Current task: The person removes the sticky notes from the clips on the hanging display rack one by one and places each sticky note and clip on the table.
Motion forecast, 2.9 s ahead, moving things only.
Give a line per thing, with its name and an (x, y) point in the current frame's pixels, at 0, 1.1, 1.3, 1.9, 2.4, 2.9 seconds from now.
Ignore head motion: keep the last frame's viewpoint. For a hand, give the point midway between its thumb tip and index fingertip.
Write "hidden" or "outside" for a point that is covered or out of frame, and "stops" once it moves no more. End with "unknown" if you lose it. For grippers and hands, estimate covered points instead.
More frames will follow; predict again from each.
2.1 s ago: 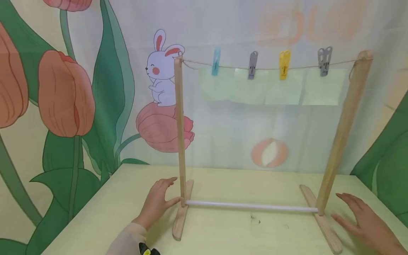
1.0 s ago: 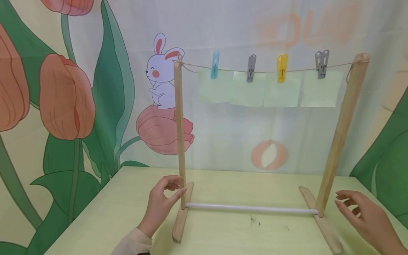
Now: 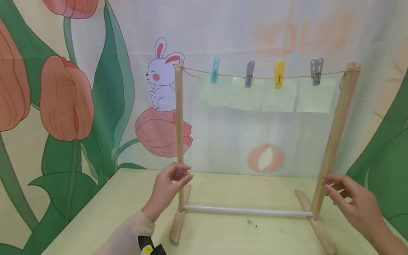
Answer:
left hand: (193, 170) (200, 141) (201, 136) (201, 125) (204, 114) (202, 109)
right hand: (314, 178) (288, 139) (281, 129) (260, 95) (234, 72) (219, 64)

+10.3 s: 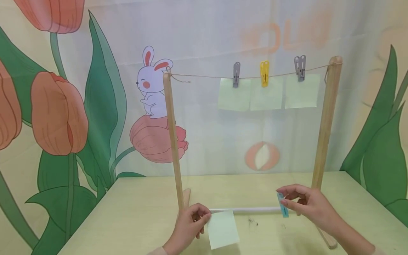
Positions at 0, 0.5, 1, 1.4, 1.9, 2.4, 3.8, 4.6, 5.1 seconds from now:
blue clothespin: (283, 205) (288, 218) (295, 228) (299, 234) (302, 239) (302, 241) (305, 246) stops
pale green sticky note: (223, 229) (224, 241) (220, 244) (216, 246) (214, 249) (214, 251) stops
left hand: (211, 208) (213, 217) (210, 223) (208, 227) (206, 231) (206, 233) (204, 226) (203, 215) (206, 201)
right hand: (273, 191) (277, 202) (281, 212) (285, 219) (289, 227) (287, 230) (289, 224) (290, 211) (291, 194)

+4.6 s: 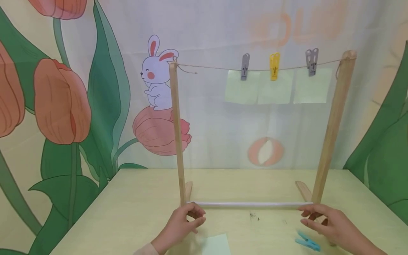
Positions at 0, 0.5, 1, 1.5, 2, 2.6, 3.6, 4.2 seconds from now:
left hand: (206, 209) (208, 195) (212, 179) (217, 161) (215, 148) (219, 131) (225, 106) (230, 103)
right hand: (292, 208) (295, 191) (292, 170) (284, 151) (277, 134) (268, 111) (250, 64) (239, 65)

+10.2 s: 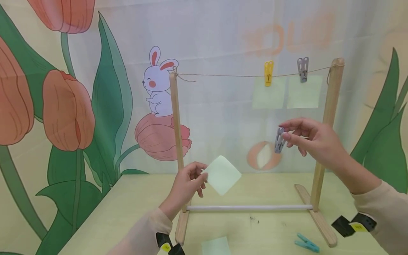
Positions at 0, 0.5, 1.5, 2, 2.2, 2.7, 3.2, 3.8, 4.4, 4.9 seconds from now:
gray clothespin: (280, 140) (284, 156) (286, 187) (288, 201) (288, 206) (289, 219) (289, 231) (291, 238) (293, 243) (295, 245)
pale green sticky note: (222, 175) (222, 185) (221, 201) (221, 217) (220, 223) (220, 234) (217, 243) (216, 246) stops
left hand: (208, 169) (209, 176) (210, 191) (209, 204) (209, 208) (210, 218) (208, 225) (205, 228) (205, 231) (205, 232)
right hand: (276, 133) (279, 148) (279, 176) (280, 188) (280, 193) (281, 205) (279, 217) (280, 223) (279, 231) (280, 235)

